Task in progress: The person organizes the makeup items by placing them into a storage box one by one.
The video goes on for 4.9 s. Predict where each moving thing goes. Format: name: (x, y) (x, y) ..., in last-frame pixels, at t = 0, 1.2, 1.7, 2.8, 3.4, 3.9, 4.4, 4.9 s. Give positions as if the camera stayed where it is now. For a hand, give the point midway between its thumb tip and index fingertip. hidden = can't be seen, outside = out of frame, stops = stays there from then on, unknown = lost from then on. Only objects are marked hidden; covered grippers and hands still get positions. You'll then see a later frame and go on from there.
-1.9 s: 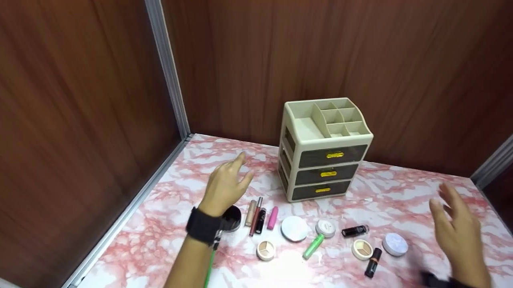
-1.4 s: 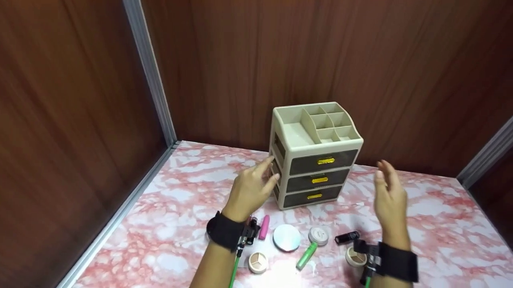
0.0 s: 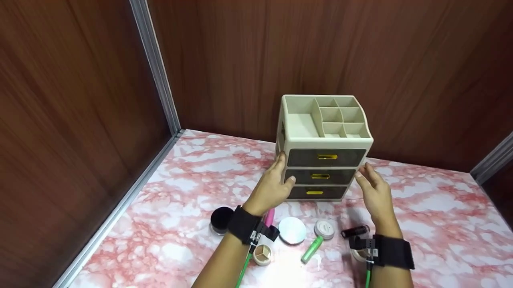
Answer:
translucent drawer with gold handle: (326, 156) (326, 156) (326, 156) (326, 156) (326, 156) (322, 156) (324, 166) (322, 175)
left hand: (292, 162) (283, 157) (284, 158) (286, 156) (284, 150) (280, 150) stops
right hand: (365, 165) (357, 171) (358, 172) (326, 164) (329, 161) (329, 157) (331, 171) (330, 184)

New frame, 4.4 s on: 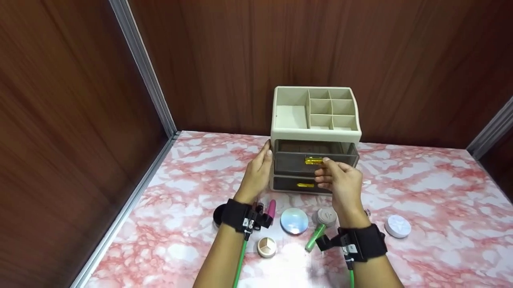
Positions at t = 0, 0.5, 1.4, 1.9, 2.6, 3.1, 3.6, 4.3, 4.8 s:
translucent drawer with gold handle: (315, 158) (315, 165) (316, 169) stops
right hand: (326, 160) (326, 173) (329, 186) (326, 189) (318, 203) (293, 209) (293, 211) (292, 219) (291, 223)

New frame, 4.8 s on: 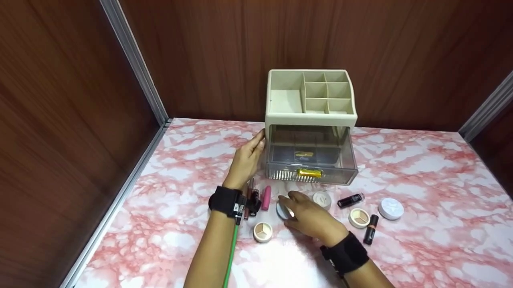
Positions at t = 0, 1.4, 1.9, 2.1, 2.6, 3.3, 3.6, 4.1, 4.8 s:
round shiny silver compact: (288, 207) (291, 205) (301, 201) (315, 187) (325, 179) (327, 155) (328, 151) (328, 156) (327, 159)
left hand: (268, 133) (270, 141) stops
right hand: (286, 208) (287, 205) (299, 200) (312, 189) (324, 180) (325, 150) (325, 149) (322, 151) (325, 156)

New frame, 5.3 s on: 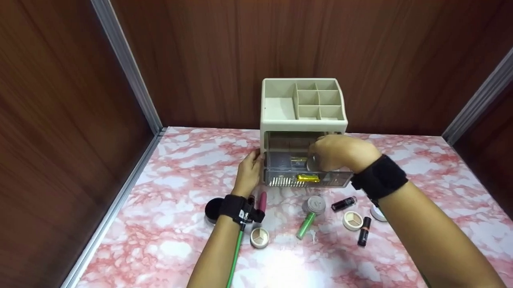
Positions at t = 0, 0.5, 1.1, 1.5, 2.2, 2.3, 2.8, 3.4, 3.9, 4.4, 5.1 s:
left hand: (269, 149) (268, 149) (268, 149) (268, 149) (268, 148) (268, 148) (267, 149) (267, 149) (252, 141) (233, 173) (234, 202)
right hand: (320, 162) (317, 165) (317, 162) (317, 163) (317, 147) (323, 142) (356, 143) (340, 154) (334, 164) stops

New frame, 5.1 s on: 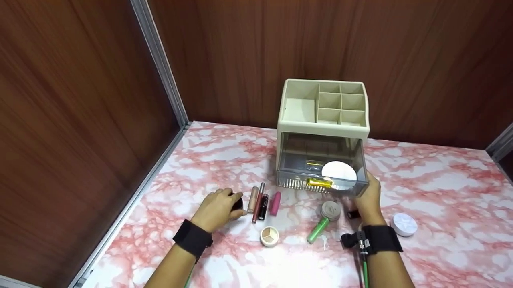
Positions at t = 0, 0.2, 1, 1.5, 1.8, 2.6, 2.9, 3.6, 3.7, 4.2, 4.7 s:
round black-lidded jar: (232, 205) (232, 204) (252, 162) (292, 148) (302, 148) (300, 160) (298, 164) stops
left hand: (248, 200) (248, 201) (268, 159) (311, 146) (319, 145) (316, 160) (313, 159) (314, 154) (315, 154) (310, 150) (291, 147)

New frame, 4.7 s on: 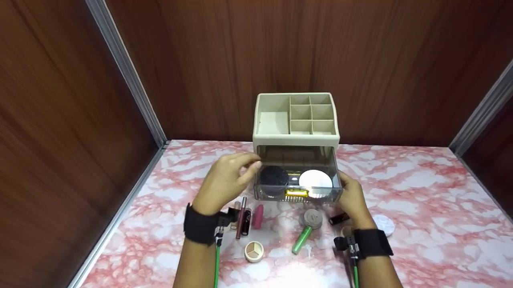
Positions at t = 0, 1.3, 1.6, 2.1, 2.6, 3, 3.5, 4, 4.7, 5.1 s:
left hand: (266, 160) (259, 197) (259, 199) (260, 201) (261, 199) (261, 196) (260, 191) (260, 187) (261, 181) (260, 178)
right hand: (333, 173) (346, 199) (341, 204) (339, 207) (339, 205) (340, 203) (337, 196) (335, 192) (335, 182) (336, 181)

